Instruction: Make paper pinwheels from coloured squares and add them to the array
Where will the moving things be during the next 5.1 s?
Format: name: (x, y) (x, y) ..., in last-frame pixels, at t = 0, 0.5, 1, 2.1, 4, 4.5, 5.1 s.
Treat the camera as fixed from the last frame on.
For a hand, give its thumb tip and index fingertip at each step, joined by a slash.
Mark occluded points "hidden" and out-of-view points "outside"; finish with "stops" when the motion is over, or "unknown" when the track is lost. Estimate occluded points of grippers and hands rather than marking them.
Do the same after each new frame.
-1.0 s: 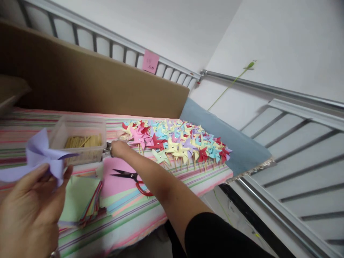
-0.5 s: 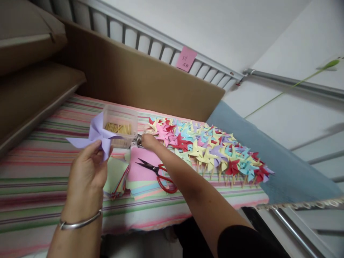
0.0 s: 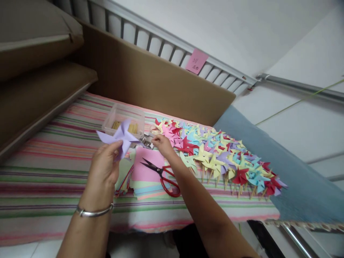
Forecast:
purple paper pinwheel: (123, 138) (158, 150) (174, 150) (172, 151) (172, 155) stops
small metal pin: (152, 138) (172, 151) (178, 155) stops
left hand: (125, 142)/(120, 143) (159, 151)/(156, 149) (177, 152)/(173, 149) (176, 155)/(173, 152) unknown
right hand: (153, 141)/(152, 143) (173, 151)/(173, 151) (178, 156)/(177, 157) (177, 156)/(177, 156) stops

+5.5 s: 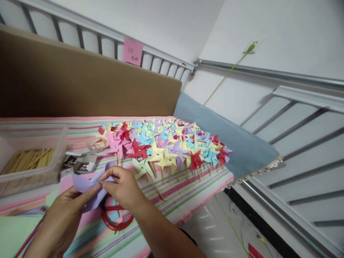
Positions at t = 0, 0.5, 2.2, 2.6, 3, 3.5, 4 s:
purple paper pinwheel: (95, 186) (83, 184) hidden hidden outside (100, 202) (104, 193)
thin wooden stick: hidden hidden hidden hidden (48, 164) (107, 171) (106, 178)
left hand: (102, 183)/(101, 180) (89, 181)/(87, 183) unknown
right hand: (101, 183)/(100, 181) (96, 182)/(97, 177) outside/(9, 158) outside (55, 159)/(55, 158) (108, 179)/(105, 180) (108, 179)/(109, 182)

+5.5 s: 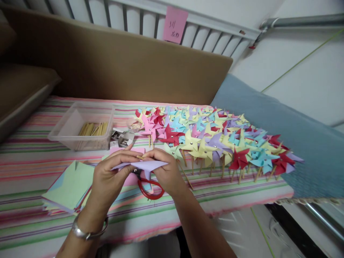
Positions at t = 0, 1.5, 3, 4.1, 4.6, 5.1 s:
purple paper pinwheel: (142, 166) (143, 169) (137, 163) (136, 162) (135, 161) (123, 153)
thin wooden stick: (144, 154) (145, 156) (141, 158) (152, 171) (151, 172) (141, 167)
left hand: (138, 163)/(140, 163) (138, 165)/(139, 166) (130, 160)/(133, 160) (130, 161)/(130, 162) (129, 160)/(130, 162) (124, 154)/(118, 151)
right hand: (148, 161)/(142, 162) (153, 153)/(149, 152) (146, 160)/(141, 159) (145, 161)/(143, 161) (145, 161)/(141, 162) (145, 164)/(140, 165)

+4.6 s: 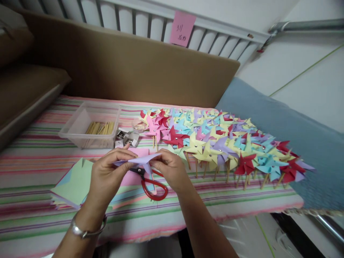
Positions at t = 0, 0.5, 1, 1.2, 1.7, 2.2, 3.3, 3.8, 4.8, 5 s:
purple paper pinwheel: (141, 161) (129, 153) (155, 135) (157, 134) stops
thin wooden stick: (156, 172) (146, 167) (158, 148) stops
left hand: (136, 159)/(137, 162) (130, 154)/(125, 150) (128, 150)/(122, 141) (128, 151)/(123, 142) (126, 152)/(121, 143) (125, 151)/(120, 142) unknown
right hand: (151, 162)/(147, 162) (149, 164)/(145, 165) (158, 155)/(158, 154) (159, 153)/(158, 152) (161, 153)/(159, 151) (162, 153)/(161, 152) (150, 181)/(144, 167) stops

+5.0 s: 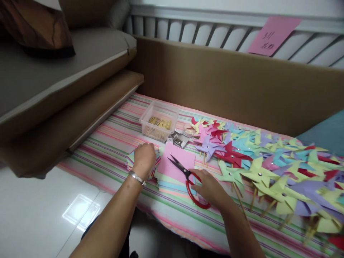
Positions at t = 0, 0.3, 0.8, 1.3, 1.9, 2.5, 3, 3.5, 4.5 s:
light green paper square: (154, 151) (156, 137) (192, 169) (213, 164) (214, 168) (213, 167) (210, 165) (213, 166) (180, 145)
left hand: (152, 147)/(152, 150) (156, 136)/(161, 131) (183, 150)/(189, 150) (193, 161)/(191, 161) (195, 164)/(190, 164) (193, 164)/(188, 158) (189, 162)/(185, 155) (190, 161)/(187, 153) (176, 146)/(172, 138)
right hand: (195, 185)/(189, 170) (197, 179)/(193, 168) (193, 166)/(194, 172) (204, 159)/(200, 165) (196, 171)/(197, 164) (198, 168)/(197, 160) (194, 169)/(194, 169) (196, 165)/(195, 169) (195, 181)/(195, 164)

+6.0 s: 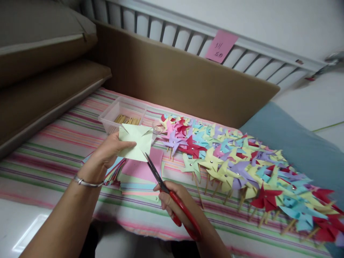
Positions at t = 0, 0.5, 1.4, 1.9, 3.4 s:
light green paper square: (135, 142) (138, 144) (140, 146) (140, 146) (139, 135)
red-handled scissors: (162, 185) (162, 184) (162, 184) (162, 184) (152, 175)
left hand: (139, 144)/(139, 135) (142, 146)/(143, 137) (144, 147)/(143, 139) (144, 148)/(144, 138) (141, 136)/(139, 133)
right hand: (158, 191)/(154, 191) (156, 192)/(152, 189) (157, 191)/(153, 189) (156, 191)/(153, 188) (150, 178)/(146, 185)

